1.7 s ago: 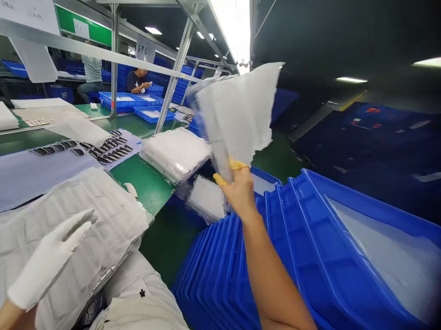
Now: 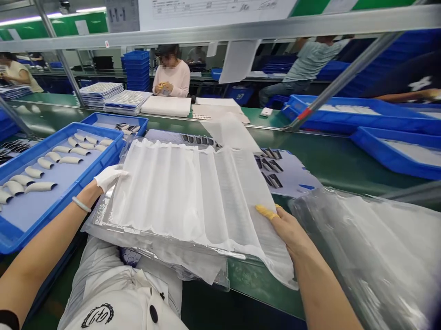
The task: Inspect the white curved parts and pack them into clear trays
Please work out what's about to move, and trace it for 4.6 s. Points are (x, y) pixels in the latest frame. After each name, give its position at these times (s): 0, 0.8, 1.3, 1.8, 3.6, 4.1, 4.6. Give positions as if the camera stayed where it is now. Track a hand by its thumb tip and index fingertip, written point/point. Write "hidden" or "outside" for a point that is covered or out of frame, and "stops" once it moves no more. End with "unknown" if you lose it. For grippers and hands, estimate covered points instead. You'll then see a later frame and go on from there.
clear plastic tray with foam lining: (193, 202) (197, 192) (181, 217) (180, 213) (189, 226) stops
white foam sheet: (162, 191) (157, 178) (146, 199) (141, 198) (112, 191) (91, 187) (113, 190)
left hand: (131, 175)/(132, 169) (122, 165)/(117, 155) (117, 184)/(115, 177) (105, 198)/(107, 192) unknown
right hand: (254, 205)/(256, 205) (240, 193)/(246, 191) (214, 222)/(223, 222) (214, 207)/(229, 204) (152, 158)/(149, 159) (133, 154)/(137, 150) (168, 162)/(162, 162)

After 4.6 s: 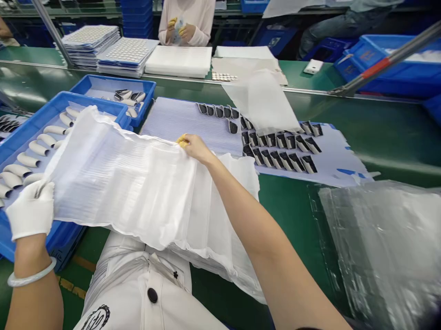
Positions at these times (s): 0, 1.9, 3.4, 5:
white foam sheet: (121, 183) (182, 211) (176, 205) (174, 205)
left hand: (52, 185)/(48, 182) (128, 205)/(127, 187) (122, 197)/(122, 187) (138, 210)/(148, 201)
right hand: (184, 145)/(176, 145) (143, 153)/(140, 156) (146, 150)/(143, 152) (156, 154)/(155, 158)

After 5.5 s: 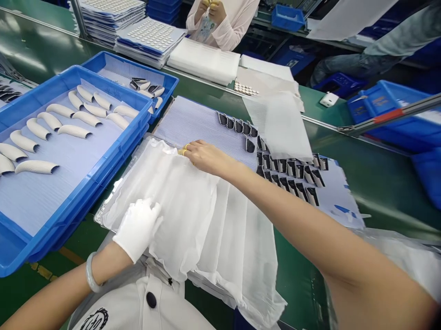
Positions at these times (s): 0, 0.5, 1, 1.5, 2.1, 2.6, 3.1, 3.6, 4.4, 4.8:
white foam sheet: (167, 202) (157, 196) (161, 193) (163, 197) (171, 189) stops
white curved ribbed shell: (95, 110) (95, 110) (95, 110) (95, 110) (95, 110) (95, 110) (94, 123) (93, 140) (82, 199) (114, 222)
white curved ribbed shell: hidden hidden hidden hidden (76, 111) (93, 109) (96, 111) (87, 107) (37, 221) (82, 265)
left hand: (158, 217)/(157, 213) (162, 223)/(167, 216) (176, 237)/(182, 225) (187, 251)/(180, 239) (14, 172)/(22, 170) (54, 164)/(51, 167) unknown
right hand: (188, 156)/(179, 157) (190, 166)/(178, 165) (197, 182)/(186, 180) (195, 191)/(188, 189) (105, 150)/(103, 147) (96, 122)/(100, 118) (100, 115)/(102, 110) (96, 119)/(95, 123) (52, 253)/(75, 207) (114, 251)/(95, 260)

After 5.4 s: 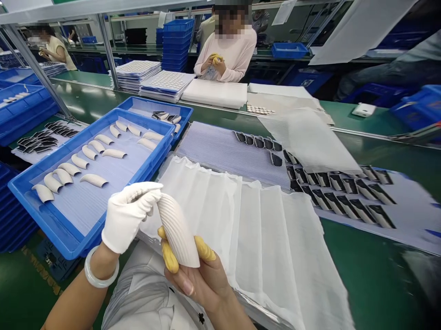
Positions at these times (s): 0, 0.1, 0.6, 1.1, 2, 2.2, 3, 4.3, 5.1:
white curved ribbed shell: (177, 229) (178, 230) (178, 227) (178, 229) (171, 221) (168, 212) (183, 228) (163, 220) (172, 214)
white curved ribbed shell: (181, 226) (183, 226) (185, 224) (185, 227) (183, 220) (182, 213) (188, 227) (172, 220) (181, 215)
left hand: (159, 190)/(160, 186) (157, 189)/(160, 187) (160, 190)/(164, 191) (158, 198)/(164, 194) (165, 197)/(166, 180) (180, 233)/(167, 178) (167, 191)/(169, 192) (168, 185)/(168, 191) (183, 216)/(174, 189)
right hand: (192, 232)/(163, 235) (191, 233)/(162, 236) (193, 230)/(165, 235) (196, 234)/(166, 239) (185, 232)/(167, 233) (178, 235)/(170, 228) (199, 235)/(168, 235) (164, 234)/(159, 212) (183, 227)/(166, 219)

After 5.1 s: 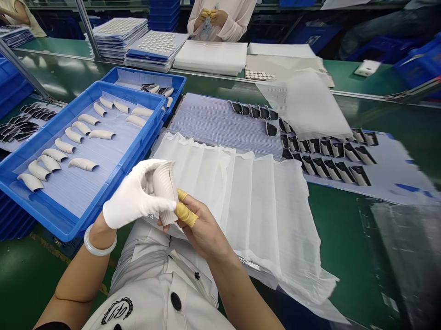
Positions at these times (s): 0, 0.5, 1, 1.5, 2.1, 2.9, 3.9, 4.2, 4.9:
white curved ribbed shell: (164, 191) (166, 203) (156, 200) (156, 190) (158, 199) (170, 197) (199, 166) (202, 133) (169, 136)
white curved ribbed shell: (170, 190) (171, 200) (160, 197) (159, 190) (161, 196) (176, 195) (203, 164) (206, 132) (172, 137)
left hand: (174, 192)/(165, 165) (153, 168)/(162, 176) (146, 160)/(149, 171) (160, 200)/(152, 165) (156, 165)/(148, 173) (175, 169)/(168, 167) (199, 144)/(193, 146) (198, 119)/(193, 118) (171, 122)/(168, 122)
right hand: (175, 202)/(158, 196) (183, 204)/(158, 213) (169, 205)/(147, 209) (156, 197)/(151, 206) (154, 207)/(153, 201) (176, 200)/(172, 190) (201, 176)/(213, 179) (203, 143)/(213, 145) (147, 187)/(150, 188)

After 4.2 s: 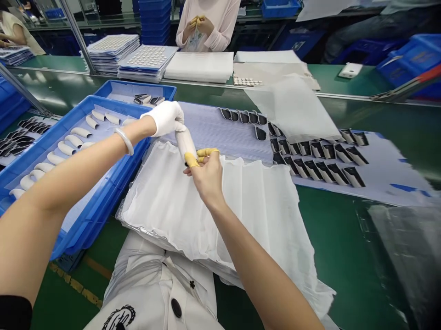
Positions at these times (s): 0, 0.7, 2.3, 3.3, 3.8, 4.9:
white curved ribbed shell: (185, 145) (157, 147) (157, 146) (155, 155) stops
white curved ribbed shell: (188, 144) (160, 147) (159, 147) (153, 153) stops
white curved ribbed shell: (112, 118) (112, 118) (112, 118) (112, 118) (116, 123) (79, 181)
white curved ribbed shell: (132, 123) (132, 123) (132, 123) (132, 123) (132, 127) (80, 176)
left hand: (181, 131)/(177, 130) (159, 133)/(157, 134) (167, 143)/(167, 141) (109, 131)/(107, 133) (128, 131)/(125, 134) (67, 168)/(73, 172)
right hand: (186, 154)/(196, 156) (137, 198)/(140, 199) (156, 163)/(154, 161) (151, 140)/(149, 138) (133, 126)/(136, 122) (70, 182)/(77, 182)

